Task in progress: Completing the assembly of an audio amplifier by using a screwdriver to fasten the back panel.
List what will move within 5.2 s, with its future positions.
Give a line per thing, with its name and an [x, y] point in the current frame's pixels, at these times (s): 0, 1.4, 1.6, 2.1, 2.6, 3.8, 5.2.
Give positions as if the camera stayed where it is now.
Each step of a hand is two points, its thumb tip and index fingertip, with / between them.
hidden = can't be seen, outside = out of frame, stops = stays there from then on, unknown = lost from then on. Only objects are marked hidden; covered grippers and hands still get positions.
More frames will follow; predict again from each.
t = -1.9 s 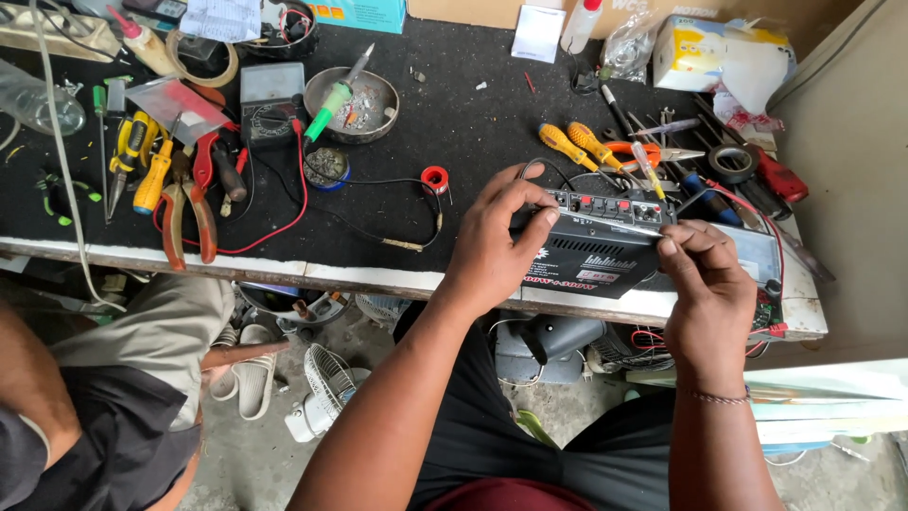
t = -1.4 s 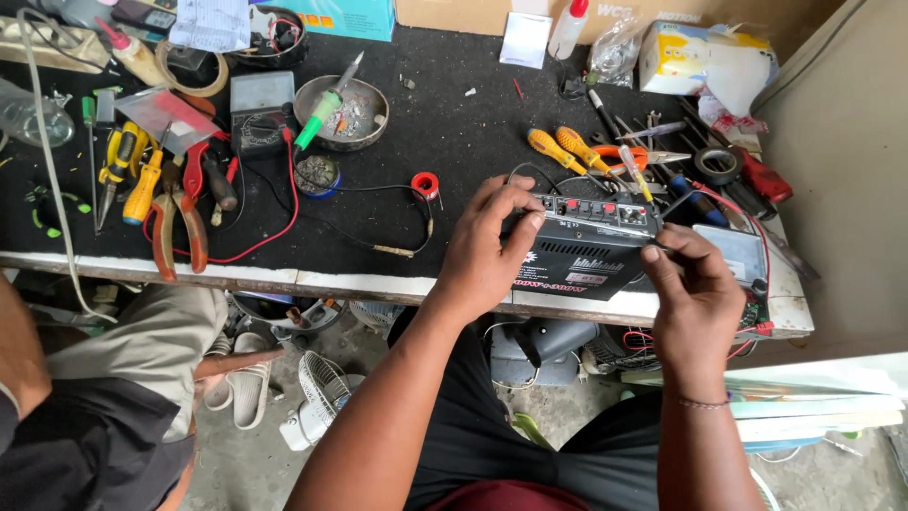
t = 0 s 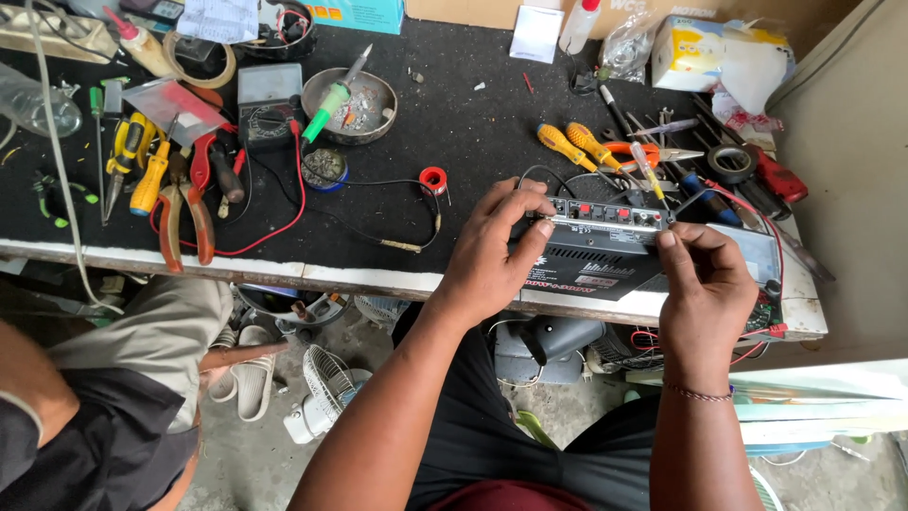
black audio amplifier: [596, 250] [601, 248] [607, 248] [613, 246] [613, 244] [604, 251] [598, 240]
left hand: [542, 224]/[549, 213] [556, 221]/[572, 199] [563, 217]/[587, 208] [588, 226]/[596, 206] [586, 238]/[608, 211] [599, 244]/[605, 209] [539, 225]/[543, 213]
right hand: [666, 238]/[678, 234] [548, 436]/[544, 433] [549, 419]/[545, 415] [555, 413]/[549, 410] [555, 412]/[549, 408] [665, 251]/[685, 219] [656, 269]/[669, 243]

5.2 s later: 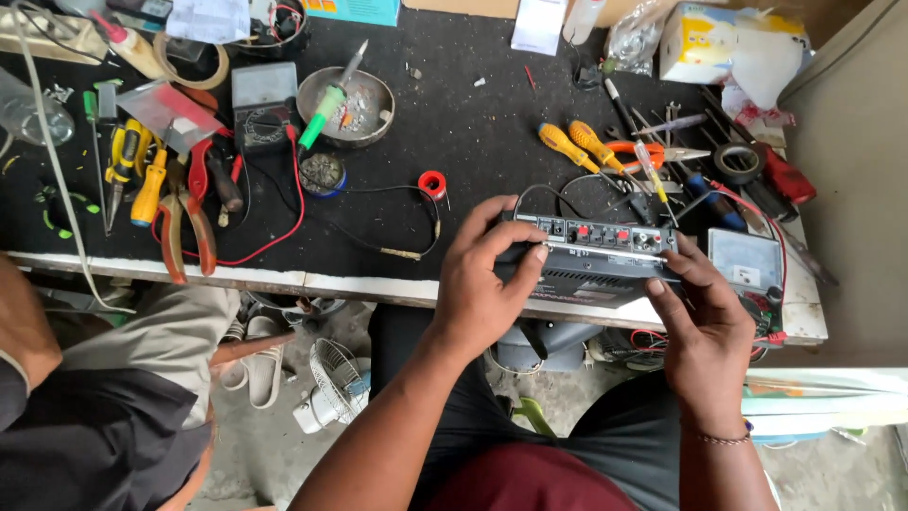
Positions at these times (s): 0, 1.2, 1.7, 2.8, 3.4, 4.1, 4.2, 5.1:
silver telescopic antenna: [604, 251] [605, 248] [607, 249] [612, 240] [565, 207] [567, 200] [573, 196] [574, 185]
left hand: [536, 249]/[541, 237] [550, 264]/[549, 236] [534, 251]/[543, 240] [537, 249]/[543, 237] [537, 247]/[544, 230] [558, 227]/[553, 186] [574, 215]/[574, 173] [583, 187]/[594, 176]
right hand: [654, 288]/[668, 261] [674, 262]/[683, 249] [674, 261]/[680, 252] [683, 246]/[688, 235] [580, 197]/[590, 152] [622, 294]/[669, 210] [619, 290]/[667, 215] [619, 287]/[660, 218]

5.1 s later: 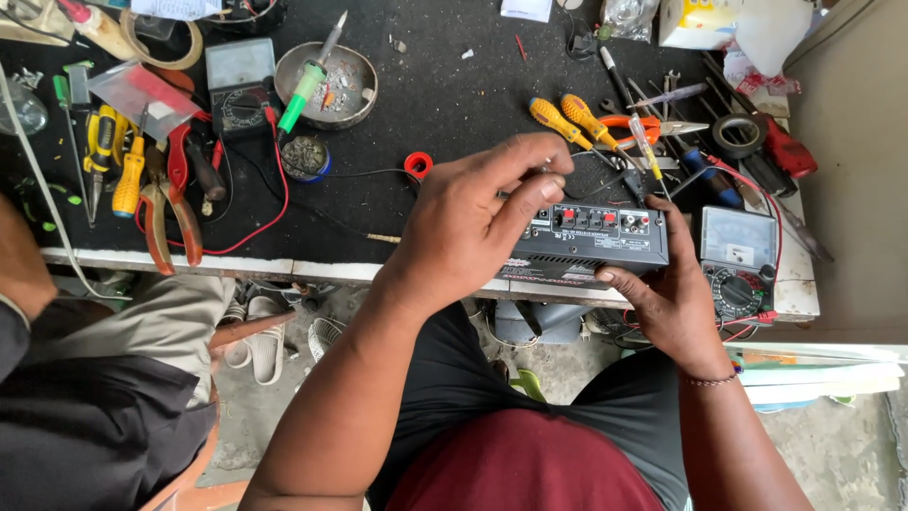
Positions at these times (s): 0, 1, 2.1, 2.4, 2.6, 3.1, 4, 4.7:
silver telescopic antenna: [545, 177] [465, 209] [524, 264] [526, 266] [528, 274] [536, 276] [553, 133] [555, 120]
left hand: [554, 180]/[565, 168] [423, 205]/[433, 197] [535, 330]/[550, 320] [550, 330]/[564, 314] [541, 305]/[548, 287] [539, 252]/[544, 224] [547, 186]/[550, 160] [570, 125]/[578, 88]

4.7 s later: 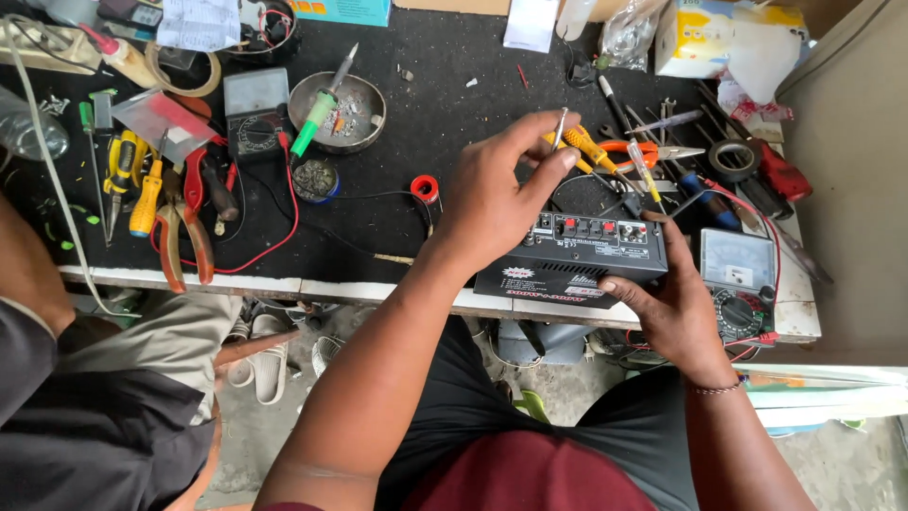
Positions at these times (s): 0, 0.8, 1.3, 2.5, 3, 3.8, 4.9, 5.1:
silver telescopic antenna: [555, 149] [544, 167] [550, 177] [543, 159] [549, 148] stops
yellow-handled screwdriver: [594, 152] [594, 152] [594, 152] [596, 154] [673, 115] [628, 423] [652, 243] [643, 241]
left hand: [569, 154]/[576, 120] [558, 216]/[546, 196] [553, 222]/[533, 185] [553, 214]/[529, 157] [549, 200]/[530, 155] [535, 194]/[525, 160] stops
right hand: [605, 279]/[648, 209] [606, 282]/[647, 214] [605, 305]/[653, 240] [626, 179]/[634, 172] [713, 143]/[709, 142] [612, 461]/[606, 398] [580, 301]/[610, 258] [573, 302]/[602, 270]

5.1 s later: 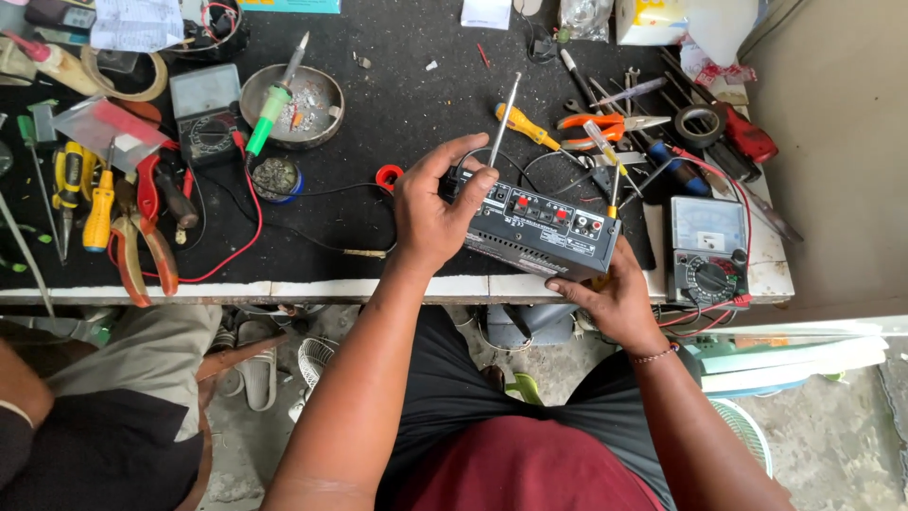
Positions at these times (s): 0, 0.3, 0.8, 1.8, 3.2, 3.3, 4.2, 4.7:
left hand: [491, 172]/[483, 136] [492, 171]/[483, 137] [493, 172]/[484, 136] [440, 254]/[420, 225] [540, 245]/[525, 231] stops

